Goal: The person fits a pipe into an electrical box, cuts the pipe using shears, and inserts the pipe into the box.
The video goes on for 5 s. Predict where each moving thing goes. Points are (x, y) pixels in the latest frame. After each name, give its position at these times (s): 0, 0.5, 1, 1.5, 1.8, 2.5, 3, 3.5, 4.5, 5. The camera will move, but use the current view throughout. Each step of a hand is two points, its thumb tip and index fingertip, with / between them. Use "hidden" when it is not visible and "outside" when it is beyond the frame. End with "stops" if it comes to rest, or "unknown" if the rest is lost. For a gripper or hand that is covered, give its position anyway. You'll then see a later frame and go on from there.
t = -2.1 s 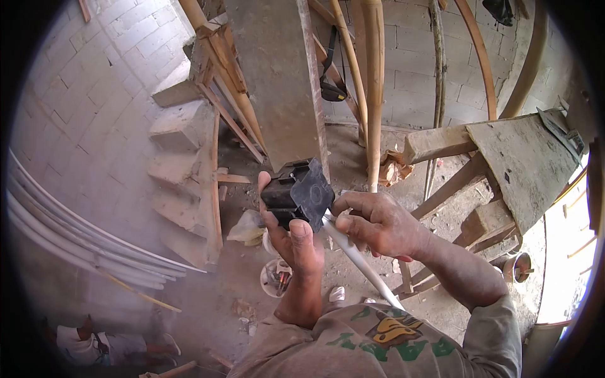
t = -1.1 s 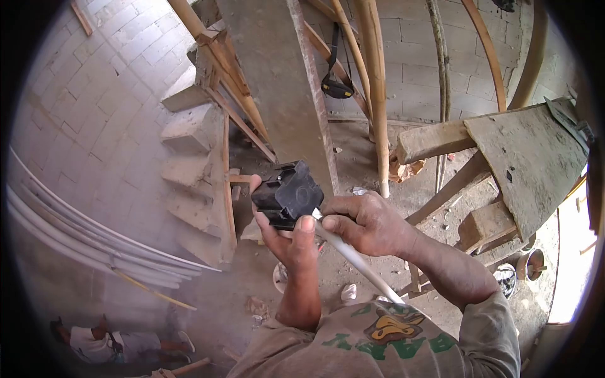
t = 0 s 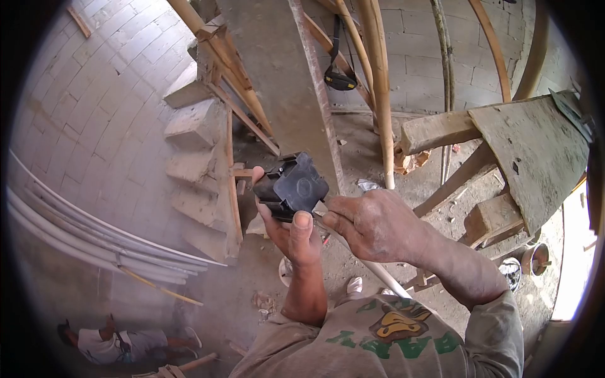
black plastic electrical box: (291, 186) (290, 190) (288, 188) (286, 187) (291, 188) (287, 191) (278, 197) (281, 196) (287, 194) (293, 191)
white PVC pipe: (371, 265) (377, 273) (374, 269) (384, 276) (386, 274) (368, 258) (355, 258) (357, 266) (367, 269) (372, 265)
red-handled shears: (345, 222) (346, 226) (348, 223) (367, 213) (380, 220) (352, 219) (340, 222) (346, 225) (361, 231) (379, 233)
left hand: (304, 216)/(257, 170) (302, 217)/(255, 171) (307, 210)/(253, 175) (306, 210)/(254, 177) (310, 208)/(257, 175) (302, 215)/(254, 178) (291, 219)/(246, 182) (294, 222)/(249, 181) (305, 218)/(255, 178) (312, 216)/(259, 172)
right hand: (337, 221)/(342, 222) (334, 226)/(331, 220) (334, 223)/(327, 217) (322, 222)/(336, 205) (324, 219)/(339, 209) (333, 233)/(354, 223) (321, 234)/(342, 231) (330, 241)/(346, 228) (344, 241)/(372, 238) (361, 242)/(386, 243)

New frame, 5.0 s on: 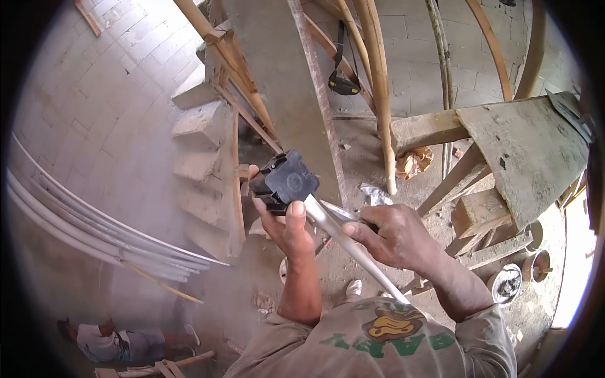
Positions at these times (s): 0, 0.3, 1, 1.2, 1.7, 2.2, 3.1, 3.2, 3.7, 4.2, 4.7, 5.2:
white PVC pipe: (357, 253) (354, 252) (349, 249) (351, 253) (349, 253) (336, 244) (358, 271) (358, 271) (360, 268) (364, 268) (340, 247) (337, 247)
red-handled shears: (365, 224) (359, 220) (358, 223) (348, 213) (337, 209) (364, 259) (348, 255) (347, 253) (352, 250) (354, 249) stops
left hand: (300, 202)/(256, 165) (295, 206)/(252, 169) (296, 203)/(254, 168) (294, 204)/(254, 169) (292, 198)/(252, 170) (285, 210)/(250, 170) (287, 219)/(250, 172) (287, 221)/(250, 173) (292, 215)/(256, 170) (297, 216)/(255, 168) (297, 213)/(253, 169) (294, 212)/(255, 165)
right hand: (347, 231)/(373, 234) (341, 222)/(370, 229) (334, 215)/(352, 229) (338, 223)/(344, 223) (348, 225)/(343, 220) (362, 266)/(363, 262) (328, 224)/(343, 246) (327, 222)/(342, 244) (332, 218)/(348, 243) (333, 215)/(352, 243) (331, 216)/(353, 241) (334, 224)/(341, 240)

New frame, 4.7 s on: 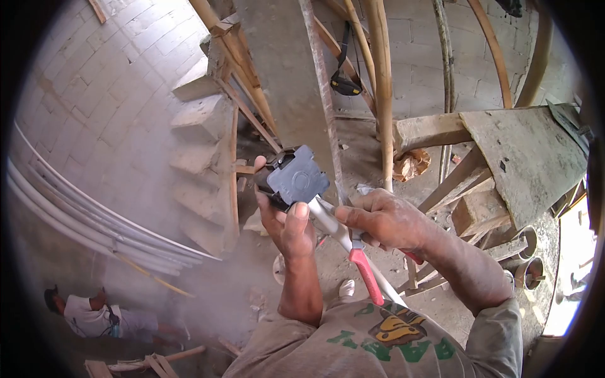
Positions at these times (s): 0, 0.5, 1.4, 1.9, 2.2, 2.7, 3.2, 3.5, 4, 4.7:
black plastic electrical box: (292, 177) (288, 177) (289, 183) (284, 183) (281, 186) (282, 182) (281, 185) (288, 182) (292, 179) (303, 186)
white PVC pipe: (344, 240) (342, 240) (343, 247) (333, 245) (329, 244) (328, 242) (330, 244) (335, 247) (366, 255) (360, 248)
red-handled shears: (359, 242) (359, 240) (363, 245) (355, 247) (345, 246) (345, 240) (345, 234) (352, 239) (458, 274) (536, 166)
left hand: (303, 204)/(259, 159) (301, 202)/(262, 155) (269, 202)/(257, 159) (263, 204)/(253, 160) (261, 206)/(249, 162) (271, 205)/(253, 160) (274, 210)/(252, 165) (282, 204)/(261, 158) (291, 204)/(267, 154) (304, 212)/(272, 152)
right hand: (337, 209)/(357, 236) (339, 218)/(344, 234) (333, 215)/(345, 242) (327, 216)/(349, 246) (323, 218)/(334, 246) (323, 208)/(332, 241) (321, 209)/(331, 228) (328, 209)/(337, 232) (459, 264)/(461, 270) (351, 260)/(365, 244)

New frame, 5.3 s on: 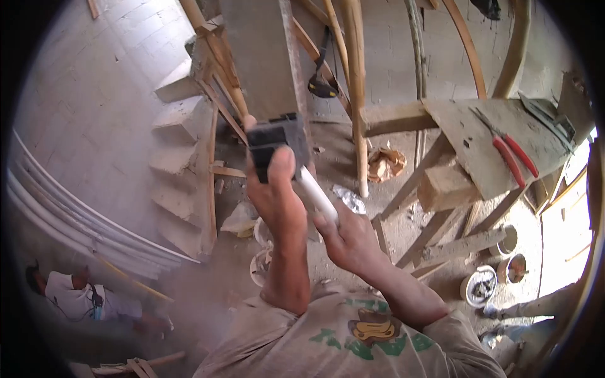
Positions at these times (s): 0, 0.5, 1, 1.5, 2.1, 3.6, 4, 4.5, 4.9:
black plastic electrical box: (278, 146) (222, 154) (162, 141) (118, 129) hidden (228, 14) (239, 8) outside outside
white PVC pipe: (326, 209) (292, 215) (203, 175) (146, 153) (219, 115) (254, 31) (276, 28) (282, 29) (282, 25)
left hand: (282, 150)/(252, 122) (228, 151)/(200, 134) (158, 140)/(154, 133) (110, 129)/(115, 125) (141, 29)/(139, 28) (239, 19)/(230, 17) (242, 5)/(225, 2) outside outside
right hand: (315, 218)/(330, 217) (270, 217)/(284, 229) (188, 180)/(206, 186) (139, 161)/(151, 154) (141, 72)/(145, 69) (250, 32)/(252, 32) (262, 16)/(259, 30) (263, 15)/(261, 26) (259, 10)/(260, 21)

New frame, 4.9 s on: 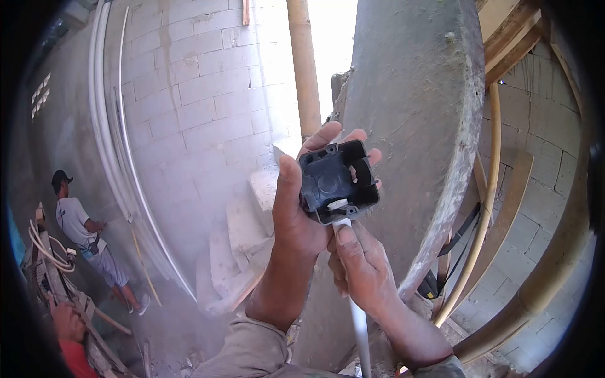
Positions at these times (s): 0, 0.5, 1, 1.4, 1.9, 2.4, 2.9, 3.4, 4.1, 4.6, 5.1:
black plastic electrical box: (337, 181) (323, 194) (307, 190) (286, 201) (277, 199) (281, 204) (295, 197) (306, 186) (315, 190) (306, 186) (297, 211)
white PVC pipe: (357, 310) (342, 313) (331, 314) (315, 319) (309, 320) (314, 316) (318, 309) (330, 313) (340, 316) (323, 285) (317, 316)
left hand: (269, 157)/(332, 128) (270, 174)/(336, 151) (259, 168)/(305, 153) (236, 185)/(292, 157) (231, 181)/(280, 158) (239, 191)/(288, 157) (253, 175)/(304, 148) (301, 211)/(300, 170) (309, 216)/(312, 158) (305, 207)/(307, 188) (288, 243)/(294, 217)
right hand: (341, 231)/(335, 250) (333, 231)/(318, 263) (315, 235)/(314, 263) (296, 238)/(295, 267) (289, 237)/(291, 263) (295, 235)/(293, 265) (303, 230)/(302, 261) (318, 234)/(312, 253) (318, 242)/(320, 243) (330, 313)/(345, 284) (323, 349)/(338, 320)

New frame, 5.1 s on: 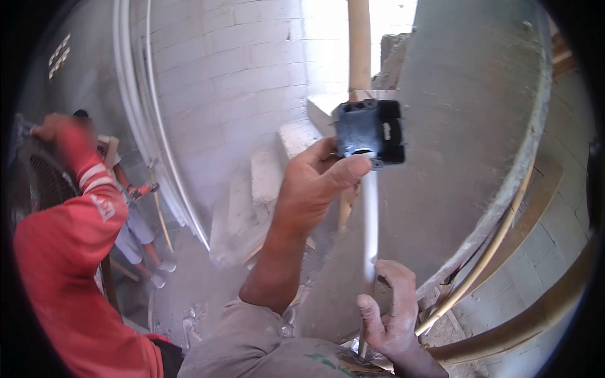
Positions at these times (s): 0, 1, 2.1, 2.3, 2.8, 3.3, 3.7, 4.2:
black plastic electrical box: (370, 133) (345, 138) (332, 120) (323, 119) (266, 139) (169, 150) (108, 183) (90, 195)
white PVC pipe: (371, 255) (347, 242) (336, 217) (338, 228) (302, 238) (221, 232) (154, 243) (138, 253)
left hand: (366, 158)/(358, 145) (341, 161)/(344, 150) (336, 135)/(329, 129) (324, 131)/(316, 127) (256, 146)/(264, 138) (174, 166)/(174, 158) (100, 196)/(108, 185) (89, 205)/(91, 198)
right hand: (362, 299)/(384, 266) (350, 284)/(367, 258) (343, 255)/(356, 231) (331, 262)/(344, 239) (301, 270)/(303, 270) (218, 256)/(226, 246) (158, 257)/(163, 261) (142, 258)/(150, 272)

